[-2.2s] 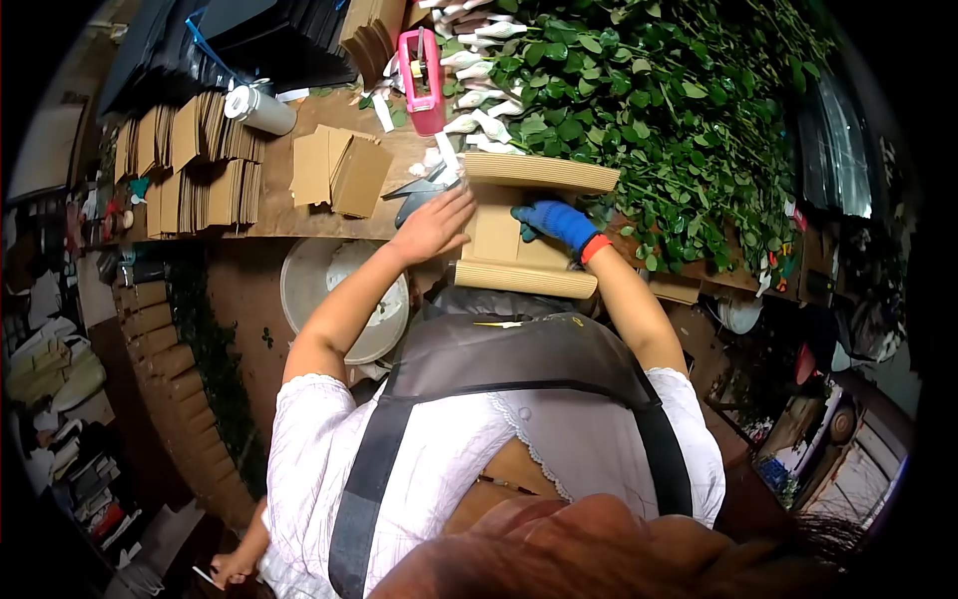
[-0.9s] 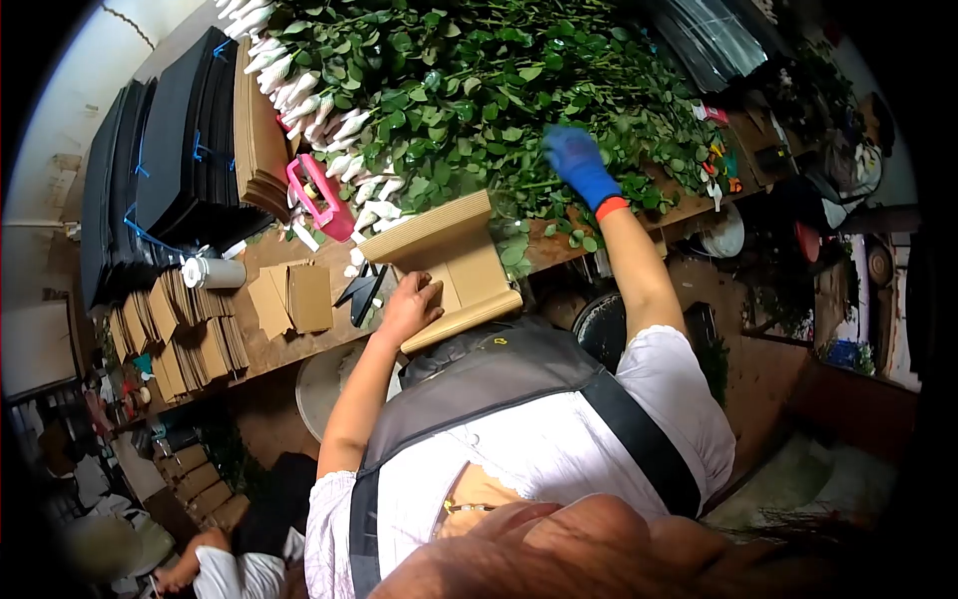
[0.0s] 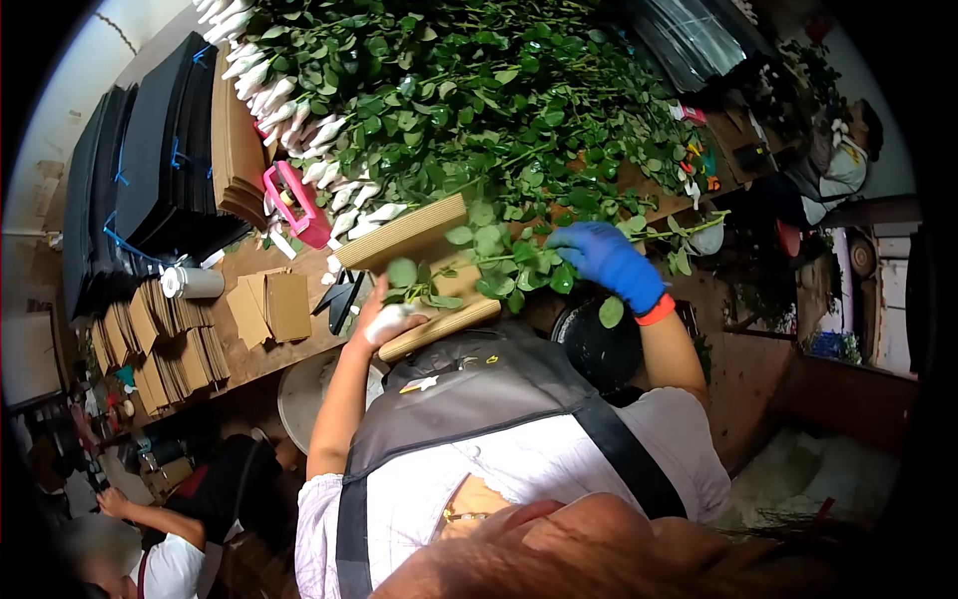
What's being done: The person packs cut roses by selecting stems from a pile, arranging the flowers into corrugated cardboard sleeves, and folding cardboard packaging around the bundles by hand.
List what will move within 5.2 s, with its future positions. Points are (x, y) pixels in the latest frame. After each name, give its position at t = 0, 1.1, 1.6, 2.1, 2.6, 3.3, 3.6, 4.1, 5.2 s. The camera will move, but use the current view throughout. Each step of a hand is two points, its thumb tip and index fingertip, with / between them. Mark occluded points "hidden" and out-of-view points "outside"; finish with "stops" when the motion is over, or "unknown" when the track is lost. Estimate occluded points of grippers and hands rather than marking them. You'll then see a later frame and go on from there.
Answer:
leafy rose stem: (516, 267) (493, 274) stops
leafy rose stem: hidden (524, 208) (531, 251) hidden hidden hidden hidden hidden hidden
leafy rose stem: hidden hidden hidden (498, 174) (476, 135) hidden hidden hidden hidden
bunch of leafy roses: hidden hidden hidden hidden hidden (451, 136) (469, 165) (447, 172) hidden
bunch of leafy roses: hidden hidden hidden hidden hidden hidden hidden (450, 84) (451, 139)
left hand: (420, 321)/(394, 279) (420, 321)/(419, 306) stops
right hand: (560, 252)/(550, 241) (536, 228)/(531, 214) (547, 261)/(541, 254) (519, 190)/(521, 151) (538, 130)/(531, 124) (470, 114)/(465, 111) (487, 155)/(474, 146) (450, 89)/(447, 82) (485, 138)/(471, 128)

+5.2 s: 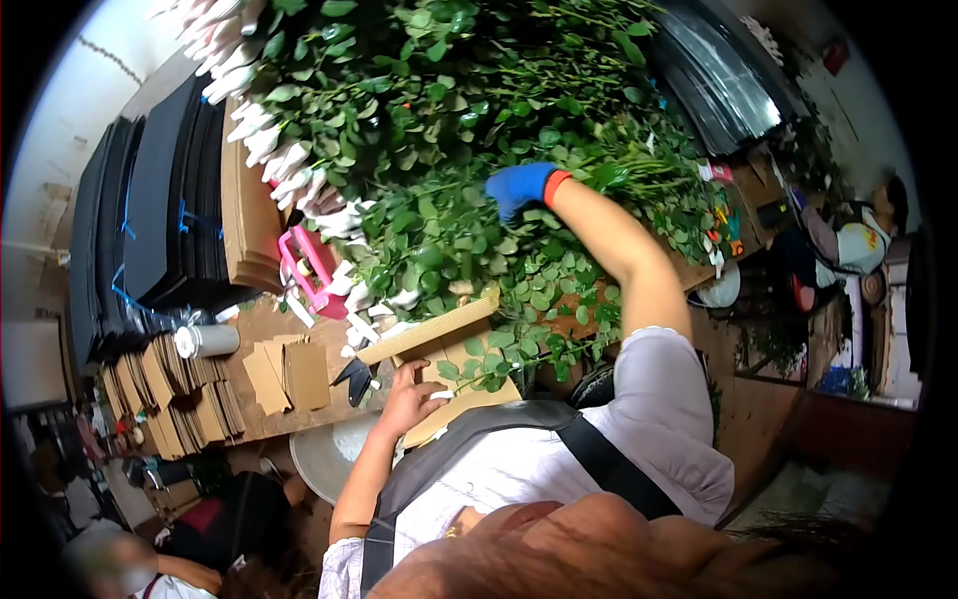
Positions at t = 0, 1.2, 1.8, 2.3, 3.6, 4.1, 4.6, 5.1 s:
leafy rose stem: hidden (473, 181) (503, 213) (473, 200) (515, 364) (515, 356) stops
leafy rose stem: hidden hidden hidden hidden (519, 242) (473, 278) (494, 242) hidden
left hand: (443, 404)/(443, 389) (442, 405)/(438, 390) (441, 403)/(438, 390) (441, 401)/(436, 390) (440, 399)/(435, 380) (433, 388)/(432, 377) stops
right hand: (515, 220)/(499, 204) (505, 194)/(482, 169) (522, 222)/(516, 189) (540, 204)/(522, 178) (535, 263)/(531, 239) (546, 271)/(515, 250) (503, 223)/(494, 210) (498, 191)/(493, 185)

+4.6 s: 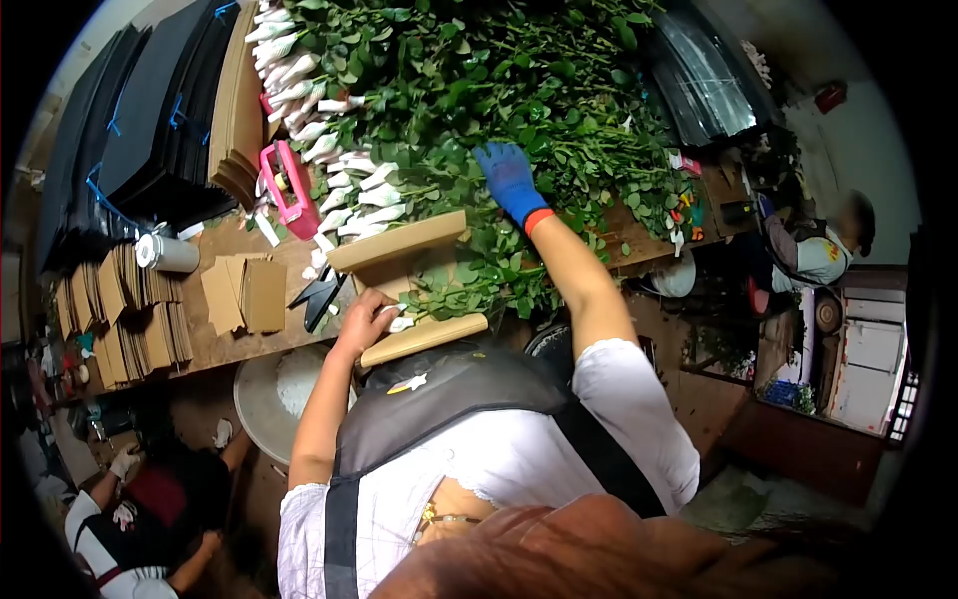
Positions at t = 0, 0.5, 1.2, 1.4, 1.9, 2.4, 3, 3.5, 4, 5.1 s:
leafy rose stem: hidden (460, 132) (461, 174) (473, 279) (473, 282) (476, 278) (473, 279) (475, 278) (474, 281) hidden
leafy rose stem: hidden hidden hidden hidden hidden (476, 170) (482, 172) (472, 130) (473, 153) (470, 270)
left hand: (396, 313)/(391, 306) (395, 312)/(391, 305) (395, 312)/(391, 306) (396, 313)/(385, 285) (397, 313)/(389, 290) (395, 312)/(389, 289) (396, 313)/(390, 284) (395, 313)/(390, 285) (391, 303)/(384, 293) (390, 291)/(383, 275)
right hand: (483, 161)/(476, 147) (487, 125)/(482, 121) (520, 189)/(494, 163) (500, 274)/(477, 261) (489, 272)/(486, 259) (486, 199)/(478, 173) (500, 179)/(497, 158) (502, 140)/(490, 111) (555, 181)/(535, 153) (504, 257)/(497, 251)

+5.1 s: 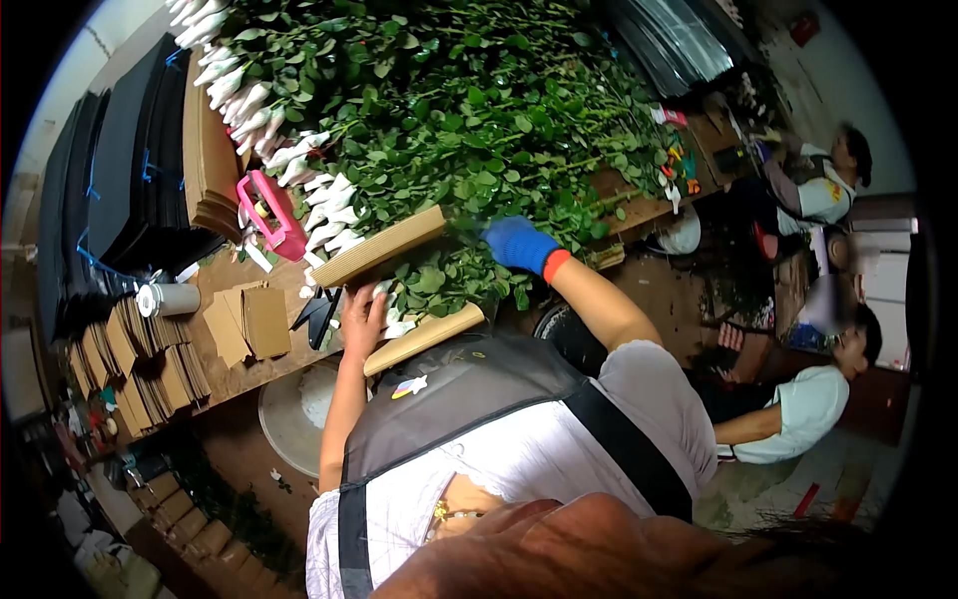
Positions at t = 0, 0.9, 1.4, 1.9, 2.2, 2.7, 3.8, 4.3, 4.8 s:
leafy rose stem: hidden (463, 227) (466, 253) (459, 242) (468, 234) (472, 240) (463, 246) (463, 243) (457, 250)
white mesh bud covers: hidden hidden (369, 311) (336, 315) (303, 321) (319, 313) (357, 332) (310, 350) (348, 352)
left hand: (384, 297)/(375, 283) (391, 301)/(378, 290) (387, 304)/(373, 284) (366, 288)/(362, 296) (314, 305)/(322, 317) (331, 297)/(340, 306) (379, 323)/(374, 327) (331, 344)/(329, 348) (378, 330)/(380, 336)
right hand: (494, 243)/(487, 238) (519, 213)/(505, 200) (411, 309)/(391, 280) (398, 276)/(403, 256) (403, 277)/(402, 254) (401, 276)/(401, 252) (408, 304)/(412, 278) (411, 301)/(414, 273) (408, 326)/(415, 314)

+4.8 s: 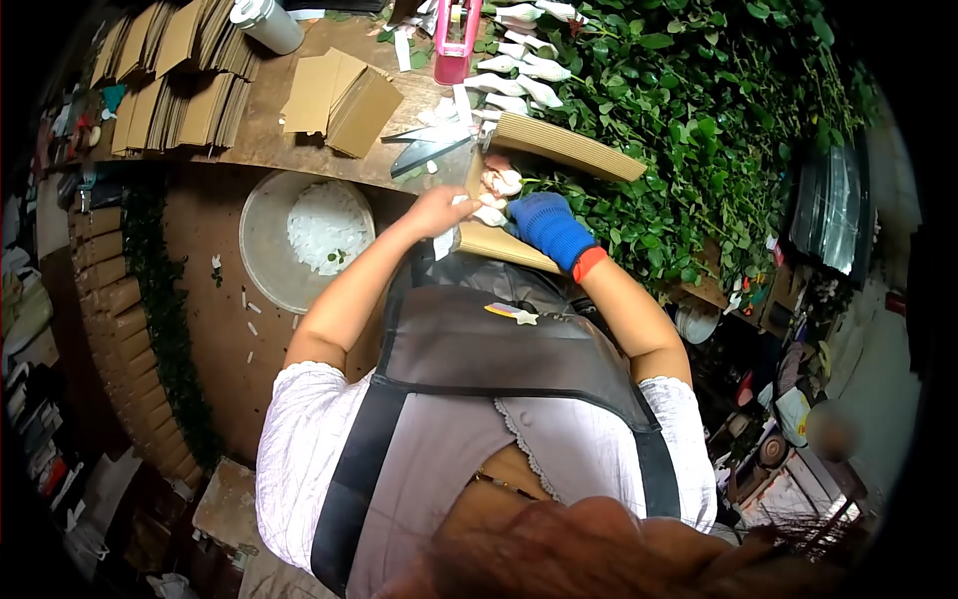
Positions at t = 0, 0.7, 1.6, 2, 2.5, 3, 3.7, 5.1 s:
leafy rose stem: (602, 202) (602, 202) (603, 203) (616, 203) (612, 214) (618, 232) (618, 211) (608, 208)
white mesh bud covers: (457, 210) (298, 238) (298, 238) hidden hidden hidden hidden hidden
left hand: (478, 207)/(469, 212) (475, 215)/(460, 168) (493, 209)/(488, 169) (498, 197)/(492, 182) (503, 184)/(492, 155) (503, 183)/(493, 158) (498, 180)/(493, 159) (503, 179)/(481, 155)
right hand: (507, 226)/(517, 220) (486, 212)/(490, 208) (517, 203)/(520, 191) (520, 205)/(531, 194) (516, 200)/(522, 187) (530, 234)/(535, 227) (534, 178)/(546, 176) (527, 188)/(518, 167)

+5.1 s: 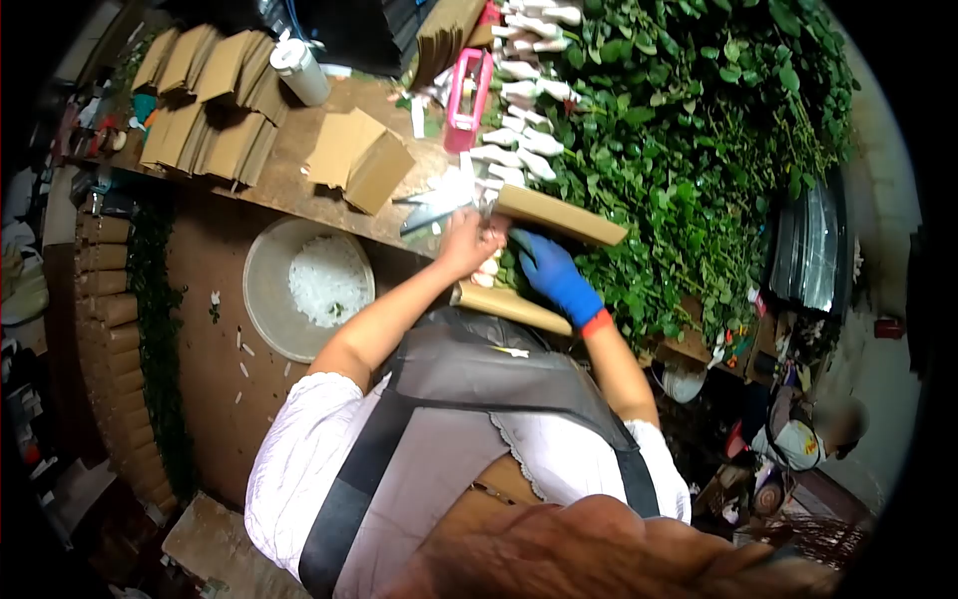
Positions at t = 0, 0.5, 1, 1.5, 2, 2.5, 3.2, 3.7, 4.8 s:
corrugated cardboard sleeve: (536, 258) (501, 308) stops
long corrugated cardboard sheet: (449, 30) outside (503, 85) (578, 180) (568, 191) (549, 196) (563, 192) (561, 197) (556, 197)
small cardboard card: (379, 172) (379, 172) (379, 172) (379, 172) (379, 172) (379, 172) (365, 181) (497, 260) (548, 276)
left hand: (500, 244)/(481, 221) (435, 25)/(417, 30) (500, 232)/(497, 215) (481, 243)/(470, 250) (510, 272)/(527, 254) (508, 284)/(508, 251) (510, 269)/(526, 243) (504, 278)/(519, 249) (500, 267)/(501, 260)
right hand: (521, 252)/(514, 233) (520, 285)/(521, 262) (552, 265)/(551, 219) (581, 296)/(593, 298) (520, 289)/(516, 279) (518, 223)/(524, 199) (347, 161)/(340, 156) (516, 258)/(515, 244) (634, 197)/(649, 171)

